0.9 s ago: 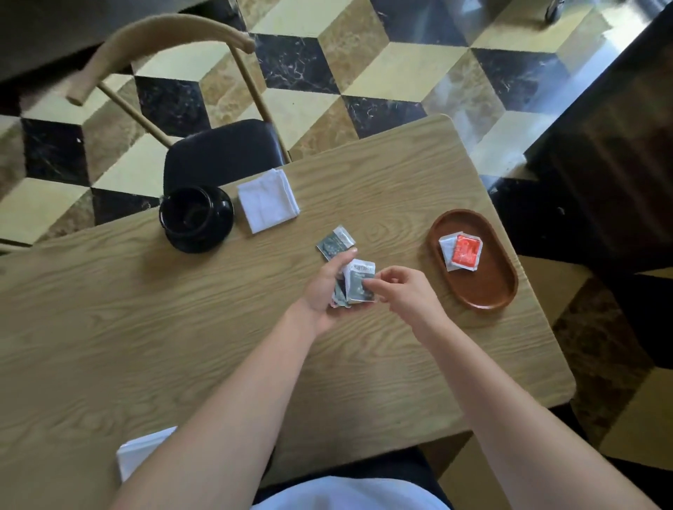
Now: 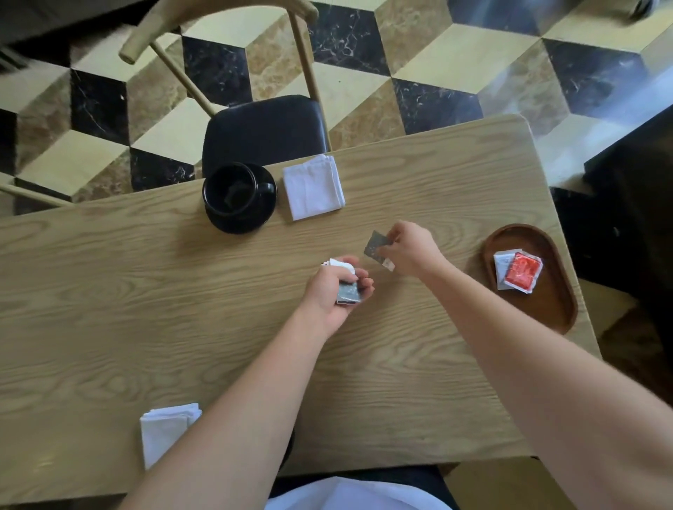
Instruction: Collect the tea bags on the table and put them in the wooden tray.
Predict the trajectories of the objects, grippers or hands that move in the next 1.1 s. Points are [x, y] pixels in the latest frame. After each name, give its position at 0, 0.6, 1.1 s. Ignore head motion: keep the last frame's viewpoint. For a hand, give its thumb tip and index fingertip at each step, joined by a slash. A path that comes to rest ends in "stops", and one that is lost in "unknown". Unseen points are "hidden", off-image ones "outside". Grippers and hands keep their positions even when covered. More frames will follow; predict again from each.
stack of grey-green tea bags: [345, 284] [410, 293] [532, 311]
grey-green tea bag: [379, 248] [420, 288] [542, 302]
left hand: [354, 283]/[359, 266] [412, 272]/[424, 279] [526, 308]/[527, 308]
right hand: [380, 249]/[389, 245] [413, 285]/[424, 290] [533, 306]/[535, 298]

